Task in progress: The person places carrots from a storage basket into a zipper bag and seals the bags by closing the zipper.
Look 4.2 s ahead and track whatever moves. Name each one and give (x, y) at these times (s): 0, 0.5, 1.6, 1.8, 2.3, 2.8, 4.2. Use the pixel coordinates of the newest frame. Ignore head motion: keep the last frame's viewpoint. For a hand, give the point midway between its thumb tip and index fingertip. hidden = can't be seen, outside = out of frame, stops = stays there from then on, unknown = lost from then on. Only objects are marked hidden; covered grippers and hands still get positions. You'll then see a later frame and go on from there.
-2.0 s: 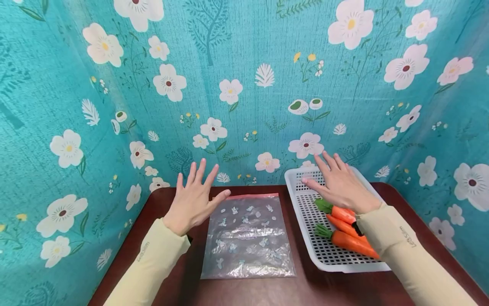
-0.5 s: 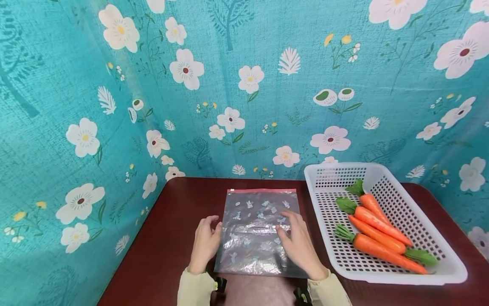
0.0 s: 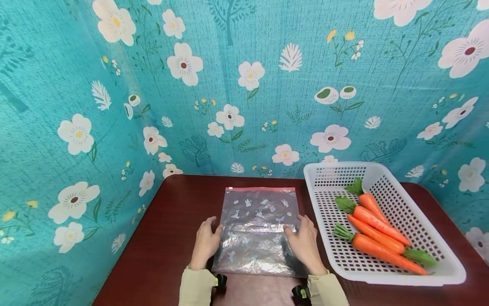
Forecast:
clear zipper bag with red seal: (259, 230) (259, 230) (263, 236) (263, 235) (262, 239) (260, 243) (256, 248)
left hand: (222, 222) (227, 223) (229, 227) (231, 229) (228, 229) (229, 224) (230, 231)

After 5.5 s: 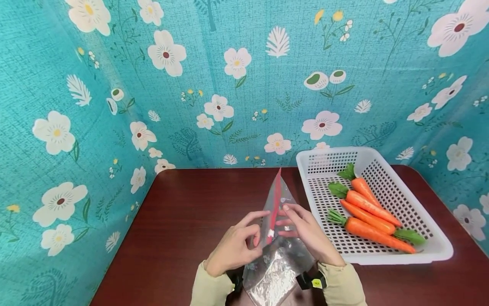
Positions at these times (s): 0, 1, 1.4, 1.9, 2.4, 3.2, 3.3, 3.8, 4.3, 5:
clear zipper bag with red seal: (275, 248) (277, 251) (275, 253) (275, 254) (278, 257) (276, 259) (277, 261) (282, 258) (289, 249) (292, 244)
left hand: (259, 246) (270, 234) (273, 237) (272, 238) (275, 233) (270, 230) (270, 235) (256, 238) (255, 231) (255, 229)
right hand: (286, 206) (282, 216) (277, 220) (275, 221) (272, 227) (279, 228) (280, 227) (291, 221) (308, 210) (321, 210)

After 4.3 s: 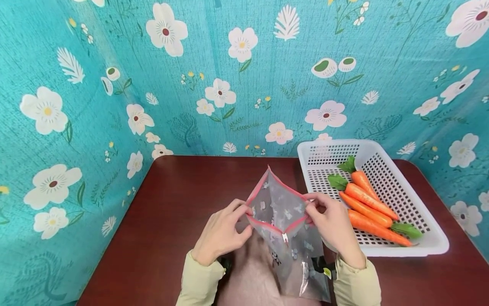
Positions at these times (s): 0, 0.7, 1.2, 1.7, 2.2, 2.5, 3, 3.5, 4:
right hand: (309, 203) (322, 203) (317, 207) (309, 210) (297, 214) (297, 214) (296, 215) (301, 213) (315, 208)

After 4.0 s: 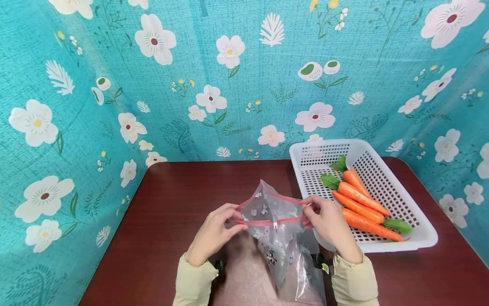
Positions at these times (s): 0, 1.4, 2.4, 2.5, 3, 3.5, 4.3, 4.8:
clear zipper bag with red seal: (285, 244) (286, 242) (284, 240) (283, 240) (283, 241) (279, 232) stops
orange carrot with spiky green stem: (361, 224) (361, 224) (361, 224) (361, 224) (361, 224) (351, 222) (351, 221) (349, 211)
left hand: (249, 226) (254, 219) (253, 215) stops
right hand: (307, 208) (306, 209) (349, 193) (349, 195) (342, 208) (344, 212) (342, 209) (340, 203)

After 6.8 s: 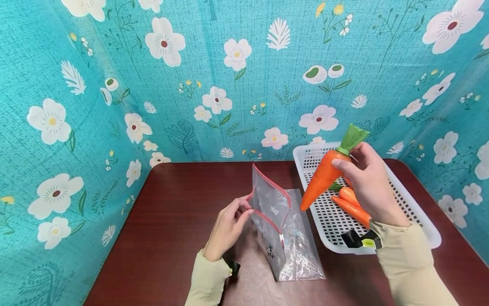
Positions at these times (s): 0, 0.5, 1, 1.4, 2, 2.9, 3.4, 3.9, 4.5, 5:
clear zipper bag with red seal: (287, 228) (287, 229) (288, 230) (288, 230) (287, 228) (280, 228) (277, 227) (274, 222) (267, 215) (267, 215)
orange carrot with spiky green stem: (325, 174) (298, 178) (284, 190) (279, 197) (276, 210) (265, 230) stops
left hand: (256, 212) (257, 212) (258, 213) (259, 213) (257, 211) (258, 212) (254, 211) (246, 206) (232, 198) (232, 197)
right hand: (340, 153) (311, 162) (293, 173) (284, 180) (277, 192) (280, 192) (291, 197) (297, 187) (296, 178) (300, 179)

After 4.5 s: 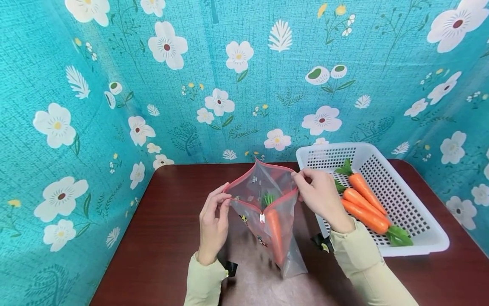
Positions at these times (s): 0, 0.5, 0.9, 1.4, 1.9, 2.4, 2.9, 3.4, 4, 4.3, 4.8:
clear zipper bag with red seal: (270, 217) (270, 217) (273, 221) (272, 227) (271, 228) (273, 227) stops
left hand: (235, 200) (234, 199) (242, 204) (243, 205) (244, 204) (251, 207) stops
right hand: (299, 180) (303, 181) (307, 186) (307, 194) (307, 202) (307, 201) (330, 187) (354, 181) (363, 199) (357, 190) (352, 193)

